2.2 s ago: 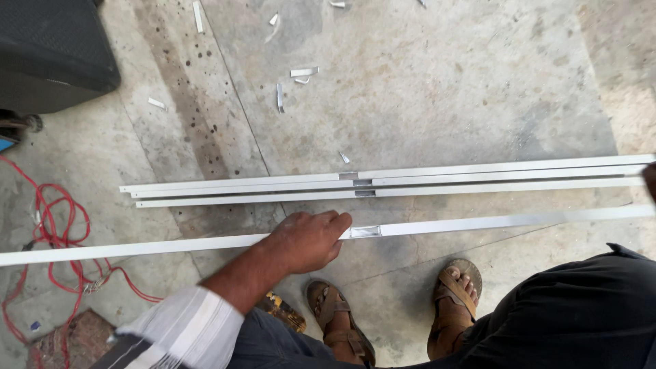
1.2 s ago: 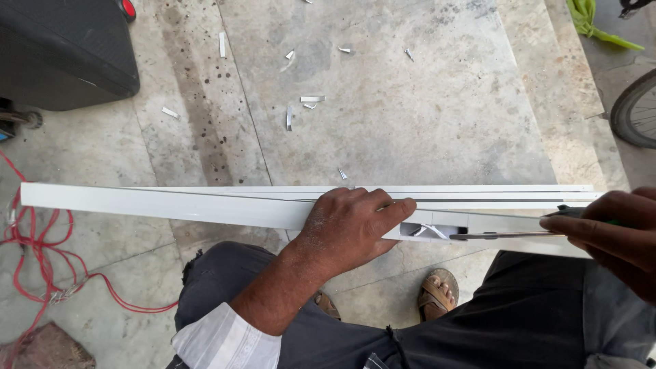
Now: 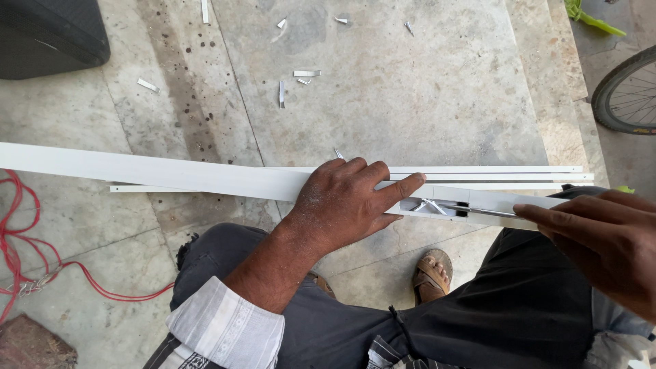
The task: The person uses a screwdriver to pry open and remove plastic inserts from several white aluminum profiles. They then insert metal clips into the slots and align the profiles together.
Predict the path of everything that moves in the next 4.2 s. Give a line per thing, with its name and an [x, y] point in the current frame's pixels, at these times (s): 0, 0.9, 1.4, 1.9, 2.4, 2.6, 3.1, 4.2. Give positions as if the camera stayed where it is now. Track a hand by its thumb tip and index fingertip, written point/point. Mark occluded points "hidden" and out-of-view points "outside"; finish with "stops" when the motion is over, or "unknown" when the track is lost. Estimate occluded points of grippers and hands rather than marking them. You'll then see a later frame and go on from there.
white aluminum profile with slot: [415, 200] [414, 198] [413, 197] [416, 221] [420, 226] [428, 182] [384, 130] [367, 134]
green-handled screwdriver: [518, 216] [517, 214] [516, 213] [508, 230] [592, 149] [589, 209] [427, 151] [419, 173]
small bent white scrap: hidden hidden hidden hidden hidden hidden [389, 128] [396, 143]
left hand: [396, 224]/[421, 178] [397, 223]/[422, 175] [396, 223]/[421, 174] [392, 207]/[431, 194] [396, 234]/[435, 197] [398, 201]/[421, 152] [359, 158]/[369, 105] [357, 171]/[351, 113]
right hand: [542, 237]/[520, 205] [540, 235]/[514, 201] [539, 236]/[512, 201] [539, 247]/[491, 223] [578, 211]/[556, 187] [533, 231]/[554, 211] [396, 160]/[419, 155] [409, 167]/[403, 150]

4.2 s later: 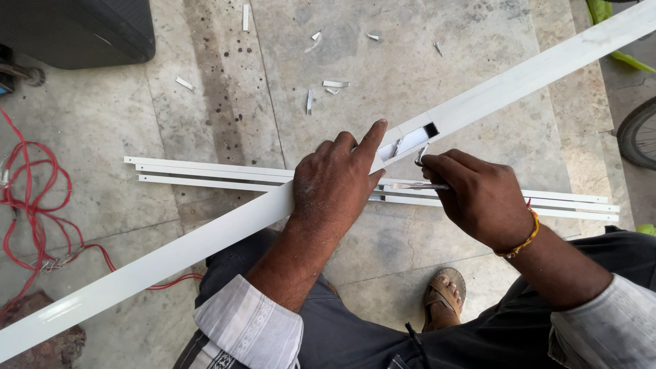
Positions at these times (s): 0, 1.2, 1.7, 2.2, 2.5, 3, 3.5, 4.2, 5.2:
white aluminum profile with slot: [393, 145] [387, 143] [368, 135] [396, 175] [368, 172] [357, 167] [354, 168] [354, 169] [346, 173]
green-handled screwdriver: [441, 187] [443, 190] [562, 126] [551, 154] [528, 154] [505, 148] [506, 152] [511, 151] [505, 158]
small bent white scrap: [421, 155] [419, 177] [403, 155] [388, 134] stops
long bent white strip: [398, 146] [398, 146] [398, 146] [398, 146] [398, 146] [398, 146] [359, 189] [351, 194] [357, 185]
left hand: [379, 180]/[379, 123] [376, 177]/[370, 120] [360, 172]/[351, 115] [370, 197]/[375, 171] [379, 212]/[357, 179] [373, 211]/[350, 179] [382, 193]/[348, 180] [373, 206]/[332, 161] [363, 197]/[355, 201]
right hand: [431, 180]/[426, 163] [429, 197]/[427, 182] [520, 104]/[509, 95] [599, 87]/[573, 103] [544, 96]/[536, 111] [510, 103]/[509, 106] [510, 105]/[507, 107] [503, 104]/[498, 104] [506, 110]/[500, 108]

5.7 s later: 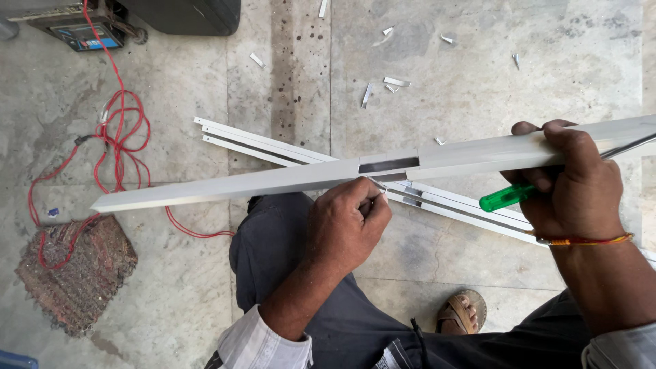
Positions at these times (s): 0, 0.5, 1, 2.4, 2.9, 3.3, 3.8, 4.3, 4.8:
white aluminum profile with slot: [379, 167] [371, 175] [389, 177] [444, 248] [407, 229] [400, 215] [396, 213] [395, 211] [382, 211]
bundle of white aluminum profiles: [406, 194] [406, 194] [406, 194] [406, 194] [406, 194] [406, 194] [413, 188] [421, 187] [395, 185]
green-handled screwdriver: [554, 178] [549, 180] [562, 183] hidden [539, 279] [530, 262] [532, 263] [531, 267] [577, 277]
long bent white strip: [378, 186] [383, 189] [362, 165] [388, 75] stops
left hand: [386, 195]/[377, 200] [387, 202]/[378, 206] [342, 166]/[330, 184] [430, 244]/[432, 233] [399, 220]/[401, 216] [386, 206]/[389, 202] [386, 202]/[402, 169] [385, 206]/[405, 171] [363, 213]/[380, 178]
right hand: [554, 133]/[540, 135] [543, 136]/[525, 144] [560, 138]/[537, 151] [525, 300]/[534, 283] [502, 273]/[505, 258] [500, 254]/[505, 238] [509, 253]/[516, 232] [510, 257]/[520, 240] [550, 284]/[569, 233]

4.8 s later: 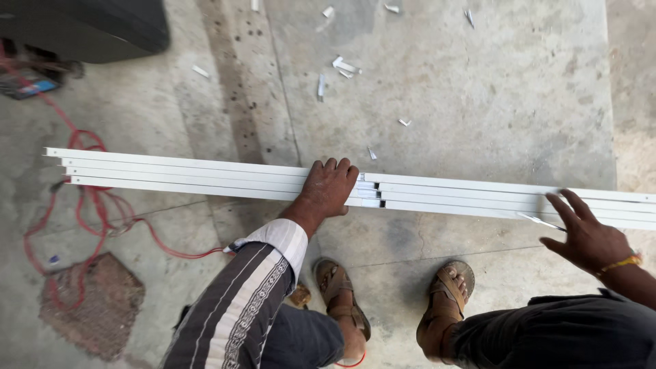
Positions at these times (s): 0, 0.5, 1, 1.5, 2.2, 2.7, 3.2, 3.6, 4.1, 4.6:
white aluminum profile with slot: [361, 203] [260, 281] [148, 322] [192, 306] outside hidden hidden hidden hidden hidden
bundle of white aluminum profiles: [361, 187] [219, 279] [45, 326] [63, 336] hidden hidden hidden hidden hidden hidden
green-handled screwdriver: [559, 229] [647, 237] hidden hidden outside hidden hidden hidden hidden hidden
left hand: [343, 208]/[353, 170] [248, 256]/[248, 216] [173, 305]/[176, 242] [175, 305]/[183, 251] outside outside outside unknown
right hand: [534, 240]/[548, 187] [576, 284]/[601, 196] unknown

